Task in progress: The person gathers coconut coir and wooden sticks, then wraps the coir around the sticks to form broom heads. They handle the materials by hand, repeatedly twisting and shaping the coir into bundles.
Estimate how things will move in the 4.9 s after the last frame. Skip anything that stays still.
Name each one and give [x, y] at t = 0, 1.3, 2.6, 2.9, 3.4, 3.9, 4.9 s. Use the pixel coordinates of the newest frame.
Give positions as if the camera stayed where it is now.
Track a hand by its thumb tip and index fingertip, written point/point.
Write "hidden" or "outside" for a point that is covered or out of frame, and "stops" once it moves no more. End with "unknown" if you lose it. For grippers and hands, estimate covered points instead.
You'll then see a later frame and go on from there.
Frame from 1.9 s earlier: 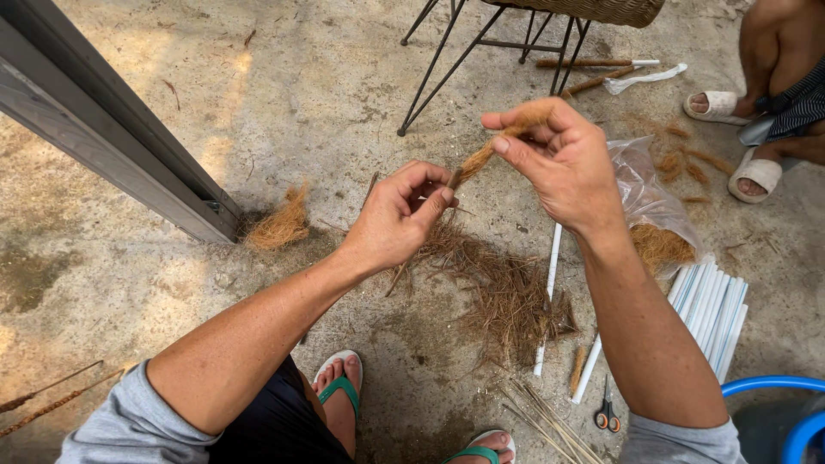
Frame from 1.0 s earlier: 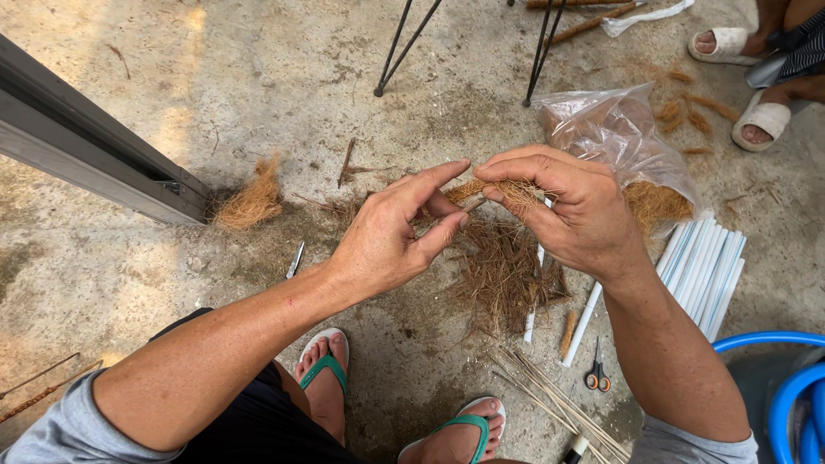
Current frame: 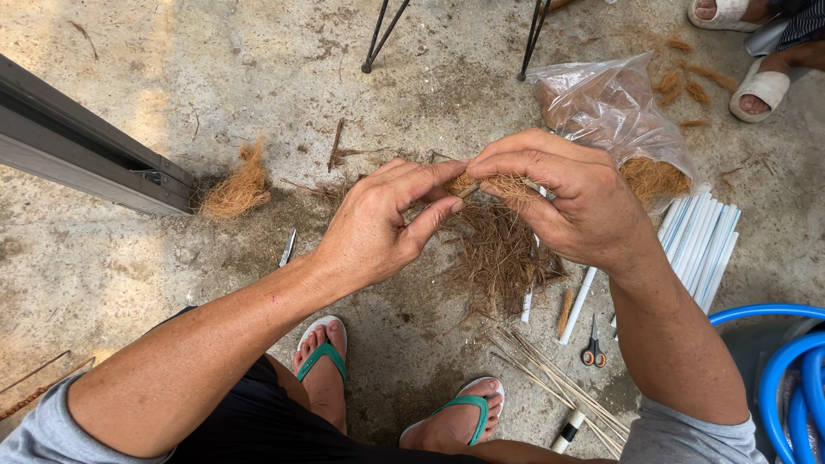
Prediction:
wooden stick wrapped with coir: [467, 184] [455, 186] [460, 177] [459, 175] [457, 175] [443, 164] [453, 193]
left hand: [457, 210]/[463, 163] [449, 205]/[449, 181] [447, 194]/[459, 158] [445, 196]/[461, 156] [444, 198]/[462, 154] [449, 192]/[452, 154] [448, 207]/[464, 196]
right hand: [490, 196]/[475, 171] [491, 192]/[470, 177] [473, 187]/[464, 180] [467, 191]/[464, 184] [460, 190]/[455, 180] [454, 183]/[447, 170] [478, 218]/[473, 175]

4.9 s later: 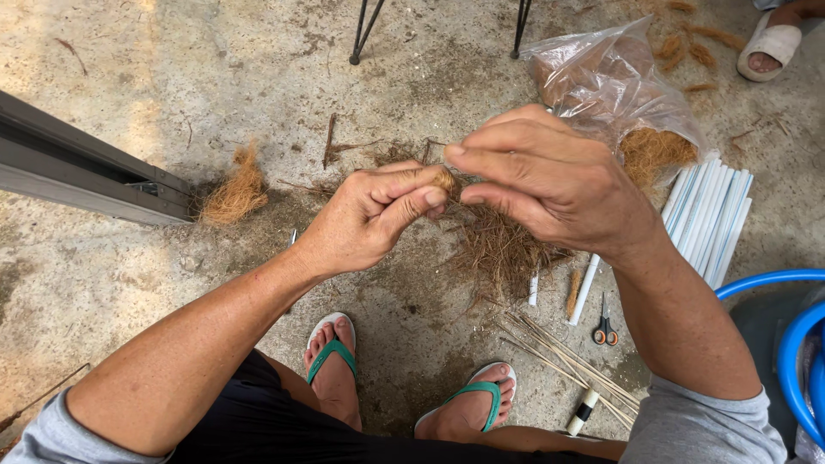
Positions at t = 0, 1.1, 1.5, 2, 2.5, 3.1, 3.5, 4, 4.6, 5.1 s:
wooden stick wrapped with coir: [442, 182] [454, 232] [443, 226] [357, 166] [396, 170] [423, 172] [407, 170] [247, 187] [257, 241] [238, 288]
small rolled coir bundle: [574, 293] [574, 293] [574, 293] [574, 293] [585, 289] [660, 233] [598, 175] [453, 208] [408, 213] [407, 210]
left hand: [438, 197]/[454, 184] [443, 253]/[465, 232] [422, 236]/[440, 224] [348, 161]/[355, 160] [402, 161]/[395, 159] [412, 165]/[417, 160] [404, 154]/[418, 142] [277, 61]/[290, 78] [303, 178]/[300, 189] [277, 209]/[272, 225]
right hand: [468, 207]/[457, 163] [463, 250]/[446, 231] [463, 248]/[451, 213] [602, 273]/[596, 277] [562, 291]/[575, 293] [645, 232]/[647, 227] [589, 186]/[599, 166] [490, 212]/[490, 194] [450, 226]/[448, 220] [437, 234]/[436, 229]

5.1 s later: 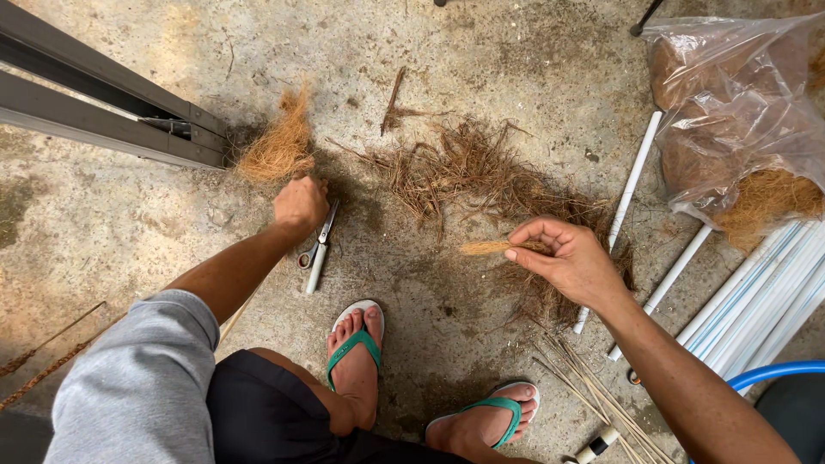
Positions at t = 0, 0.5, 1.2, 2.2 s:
wooden stick wrapped with coir: [273, 264] [274, 278] [346, 246] [346, 246]
small rolled coir bundle: [503, 246] [522, 202] [733, 317] [799, 368]
left hand: [327, 178]/[317, 193] [349, 195]/[320, 162] [531, 248]/[526, 245] [557, 303]/[553, 301]
right hand: [511, 255]/[511, 247] [500, 222]/[500, 210] [578, 244]/[576, 232] [629, 268]/[632, 221]

